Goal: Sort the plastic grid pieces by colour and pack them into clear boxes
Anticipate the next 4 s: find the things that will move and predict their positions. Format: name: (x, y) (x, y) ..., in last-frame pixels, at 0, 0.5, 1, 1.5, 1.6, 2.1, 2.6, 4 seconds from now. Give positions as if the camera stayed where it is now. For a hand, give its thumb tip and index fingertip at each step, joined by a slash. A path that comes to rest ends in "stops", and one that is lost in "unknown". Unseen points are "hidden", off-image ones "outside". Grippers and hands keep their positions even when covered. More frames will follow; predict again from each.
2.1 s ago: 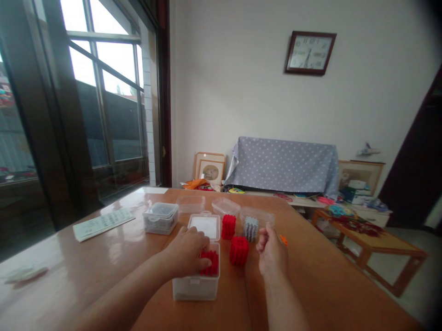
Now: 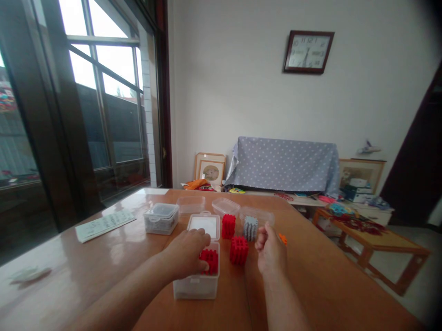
red plastic grid piece: (239, 242) (239, 242) (239, 242) (238, 241) (238, 242) (238, 235) (199, 252) (204, 255)
left hand: (204, 266)/(208, 250) (207, 257)/(206, 251) (192, 226)/(192, 232) (186, 230)/(186, 236) (185, 229)/(185, 235) (183, 228)/(184, 234) (185, 231)/(183, 241) (186, 233)/(184, 241)
right hand: (267, 224)/(262, 232) (257, 226)/(254, 231) (246, 252)/(238, 233) (243, 249)/(239, 232) (242, 250)/(239, 233) (238, 242)/(241, 230) (198, 261)/(197, 250) (227, 234)/(226, 231)

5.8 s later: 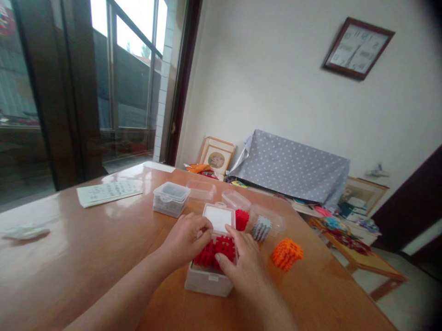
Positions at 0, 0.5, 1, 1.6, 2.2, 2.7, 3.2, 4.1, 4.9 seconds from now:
red plastic grid piece: hidden (251, 245) (251, 245) (252, 245) (249, 237) (212, 244) (212, 250) (225, 248) hidden
left hand: (208, 232)/(210, 237) (209, 245)/(216, 249) (211, 248)/(217, 252) (203, 232)/(209, 233) (201, 228)/(207, 230) (199, 227)/(204, 227) (199, 229)/(204, 230) (201, 227)/(205, 227) (205, 236)/(210, 238)
right hand: (223, 255)/(225, 228) (250, 237)/(250, 223) (262, 235)/(260, 225) (249, 251)/(252, 236) (246, 242)/(247, 228) (201, 255)/(208, 242) (218, 253)/(208, 249) unknown

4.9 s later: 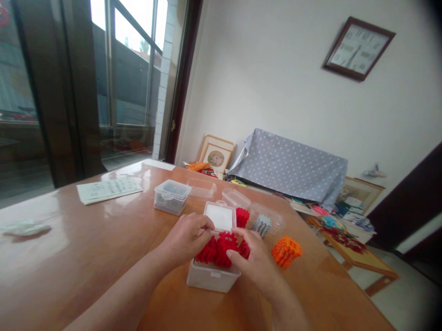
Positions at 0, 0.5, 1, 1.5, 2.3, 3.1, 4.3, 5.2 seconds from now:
red plastic grid piece: hidden (249, 244) (249, 244) (252, 244) (212, 241) (207, 243) (208, 239) (208, 239)
left hand: (206, 233)/(211, 236) (208, 244)/(217, 245) (208, 240)/(216, 240) (204, 231)/(210, 232) (201, 227)/(206, 229) (202, 233)/(207, 236) (203, 225)/(207, 226) (206, 223)/(201, 221)
right hand: (232, 252)/(232, 232) (239, 247)/(237, 235) unknown

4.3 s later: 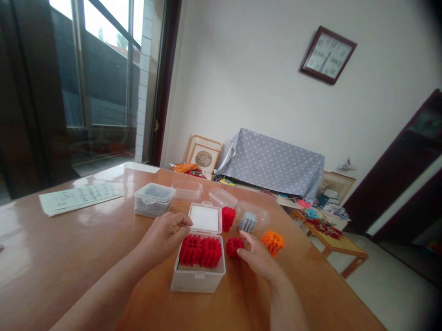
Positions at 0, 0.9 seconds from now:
right hand: (240, 251)/(239, 232) (240, 239)/(241, 232)

